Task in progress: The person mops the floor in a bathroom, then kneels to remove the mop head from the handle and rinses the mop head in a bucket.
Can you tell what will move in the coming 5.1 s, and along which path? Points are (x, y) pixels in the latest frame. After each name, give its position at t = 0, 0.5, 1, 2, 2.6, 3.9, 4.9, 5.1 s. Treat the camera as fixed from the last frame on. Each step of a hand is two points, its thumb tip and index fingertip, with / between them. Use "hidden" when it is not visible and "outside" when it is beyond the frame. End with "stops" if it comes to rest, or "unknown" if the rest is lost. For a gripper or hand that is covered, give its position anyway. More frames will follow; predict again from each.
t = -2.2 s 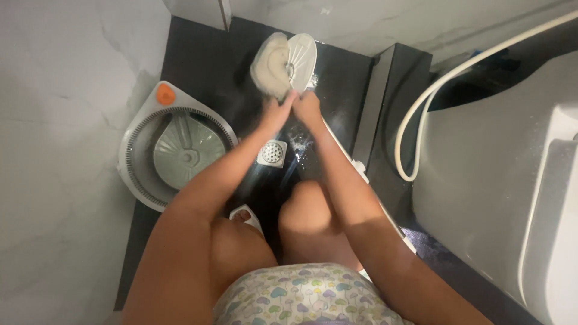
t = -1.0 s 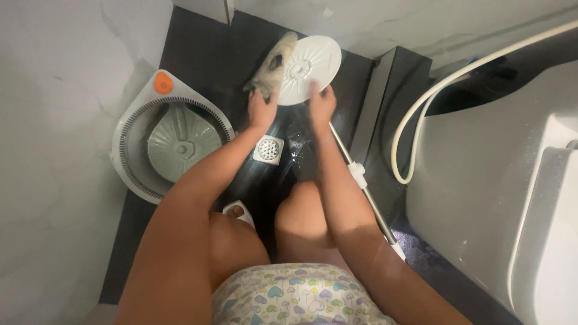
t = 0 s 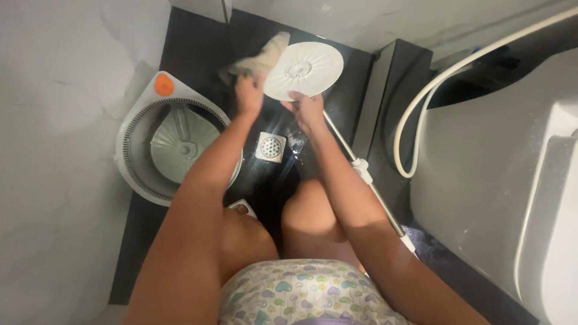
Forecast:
mop with white round plate and metal handle: (302, 70) (295, 80) (294, 80) (291, 88) (292, 96) (277, 81) (266, 93) (263, 104)
grey-beige cloth mop pad: (259, 60) (251, 67) (256, 58) (254, 63) (242, 62) (324, 79) (286, 64) (278, 71)
left hand: (260, 74)/(253, 83) (240, 63)/(240, 62) (248, 61)/(236, 51) (260, 69)/(253, 71) (240, 58)/(225, 50) (274, 58)/(260, 40) (261, 96)/(270, 70) (263, 96)/(271, 69)
right hand: (292, 93)/(296, 81) (304, 95)/(302, 89) (298, 101)/(298, 94) (297, 108)/(295, 104) (295, 115)/(292, 110) (341, 79)/(336, 86) (277, 76)/(277, 65) (276, 88)/(272, 72)

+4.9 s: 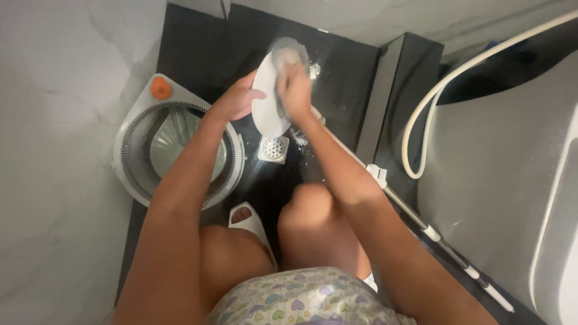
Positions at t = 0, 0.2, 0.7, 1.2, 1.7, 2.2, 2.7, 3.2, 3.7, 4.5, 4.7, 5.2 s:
mop with white round plate and metal handle: (269, 95) (266, 107) (271, 103) (276, 94) (263, 84) (265, 98) (281, 102) (292, 80) (284, 85) (287, 80) (288, 81) (289, 73)
grey-beige cloth mop pad: (290, 63) (282, 72) (291, 60) (305, 77) (289, 97) (287, 104) (342, 75) (296, 111) (289, 135) (285, 128) (300, 123) (291, 128)
left hand: (264, 98)/(273, 70) (266, 98)/(274, 69) (270, 99)/(277, 71) (270, 95)/(279, 68) (241, 54)/(279, 63) (269, 73)/(279, 69) (280, 68)/(286, 70) (276, 49)/(273, 55) (266, 59)/(266, 69) (265, 54)/(265, 59) (269, 57)/(268, 64) (268, 54)/(269, 62)
right hand: (281, 77)/(281, 64) (280, 89)/(276, 73) (287, 71)/(290, 57) (301, 58)/(306, 54) (270, 114)/(267, 104) (273, 130)/(268, 122) (359, 57)/(345, 56) (296, 128)/(292, 120) (286, 119)/(287, 109) (284, 128)/(283, 123) (296, 112)/(295, 111) (288, 104)/(293, 98)

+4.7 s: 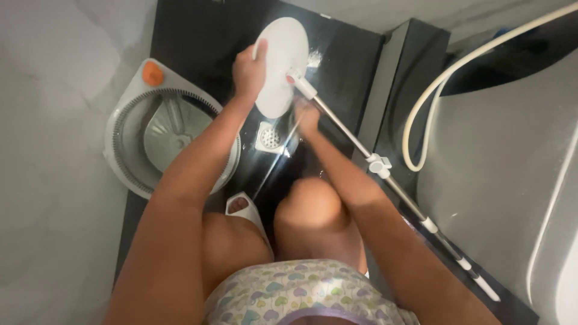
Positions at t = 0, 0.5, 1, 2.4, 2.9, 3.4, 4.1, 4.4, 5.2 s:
mop with white round plate and metal handle: (283, 67) (285, 55) (274, 60) (253, 87) stops
grey-beige cloth mop pad: (299, 113) (289, 118) (287, 120) (330, 54) (259, 70) (291, 66) (274, 77) (278, 76) (283, 77)
round mop bucket with orange cap: (172, 135) (172, 135) (172, 135) (168, 137) (179, 131) (225, 123) (227, 113) stops
clear plastic bucket insert: (179, 139) (179, 139) (179, 139) (179, 139) (179, 139) (179, 139) (179, 139) (199, 138) (212, 130)
left hand: (266, 42)/(266, 50) (265, 38)/(266, 47) (262, 37)/(261, 50) (192, 109)/(181, 101) (197, 152)/(136, 130) (241, 139)/(196, 107) (239, 81)/(217, 70) (246, 87)/(231, 74) (221, 73)/(219, 88)
right hand: (295, 101)/(294, 100) (287, 93)/(292, 86) (285, 97)/(287, 94) (356, 16)/(346, 21) (243, 99)/(236, 73) (292, 57)/(290, 40) (267, 103)/(265, 81) (270, 102)/(265, 79) (275, 97)/(276, 89)

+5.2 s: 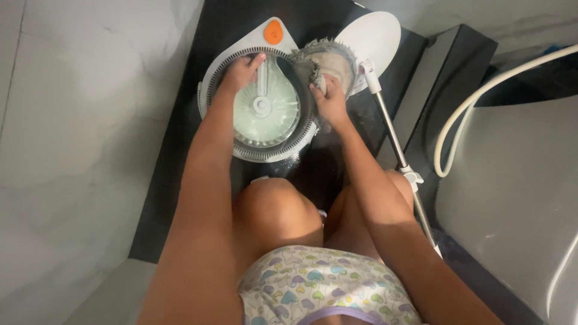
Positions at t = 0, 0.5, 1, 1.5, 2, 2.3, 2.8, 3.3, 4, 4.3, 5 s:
grey-beige cloth mop pad: (325, 69) (327, 70) (326, 71) (326, 70) (323, 72) (271, 71) (272, 86) (275, 93) (269, 87) (274, 107) (272, 120)
clear plastic bucket insert: (262, 105) (265, 104) (263, 104) (263, 102) (201, 101) (195, 95) (188, 89) (197, 63) stops
left hand: (264, 56)/(258, 71) (248, 79)/(238, 82) (235, 77)/(239, 87) (235, 63)/(239, 76) (196, 89)/(185, 94) (170, 105)/(161, 97) (191, 97)/(179, 87) (270, 90)/(262, 70) (252, 89)/(255, 79) (258, 89)/(257, 85) (261, 87)/(266, 89)
right hand: (314, 87)/(316, 79) (314, 88)/(315, 79) (306, 87)/(310, 75) (306, 93)/(300, 74) (330, 43)/(327, 44) (275, 61)/(282, 49) (281, 102)/(281, 98) (288, 101)/(286, 98) (270, 96)/(270, 89) (279, 103)/(282, 101) (275, 113)/(283, 112)

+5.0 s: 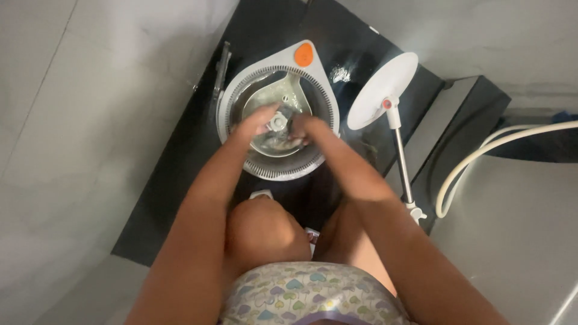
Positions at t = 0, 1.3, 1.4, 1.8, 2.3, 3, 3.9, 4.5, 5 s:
grey-beige cloth mop pad: (284, 138) (276, 142) (273, 146) (271, 136) (292, 130) (279, 145) (282, 144) (281, 139) (289, 139)
left hand: (278, 104)/(281, 106) (263, 124)/(261, 115) (260, 135)/(261, 114) (262, 122)/(260, 113) (275, 157)/(282, 138) (279, 151)/(270, 138) (276, 147)/(270, 141) (267, 143)/(269, 127) (256, 89)/(247, 64)
right hand: (289, 133)/(296, 132) (289, 148)/(291, 145) (281, 155)/(283, 153) (269, 150)/(279, 139) (300, 118)/(304, 108) (286, 135)/(289, 131) (292, 133)/(294, 124) (288, 118)/(288, 104) (311, 121)/(312, 104)

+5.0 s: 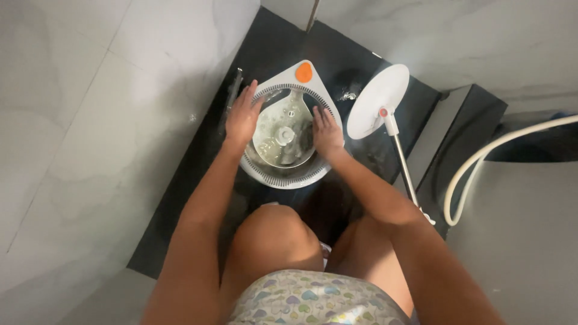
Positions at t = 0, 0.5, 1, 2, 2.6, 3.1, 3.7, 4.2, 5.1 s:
mop with white round plate and metal handle: (377, 101) (377, 101) (377, 101) (377, 101) (377, 101) (377, 101) (377, 101) (377, 101) (383, 89)
grey-beige cloth mop pad: (296, 149) (301, 133) (298, 135) (308, 130) (308, 130) (311, 116) (304, 130) (327, 91) (327, 86)
round mop bucket with orange cap: (289, 129) (302, 105) stops
left hand: (263, 102)/(255, 81) (278, 108)/(280, 101) (280, 111)/(281, 106) (282, 113)/(287, 98) (282, 114)/(284, 99) (282, 112)/(284, 100) (281, 113)/(281, 102) (293, 96)/(292, 91) (327, 54)/(332, 60)
right hand: (316, 131)/(315, 116) (312, 118)/(312, 111) (313, 121)/(315, 115) (316, 119)/(319, 113) (301, 103)/(301, 96) (304, 96)/(308, 105) (300, 105)/(302, 103) (330, 98)/(326, 73) (382, 114)/(404, 98)

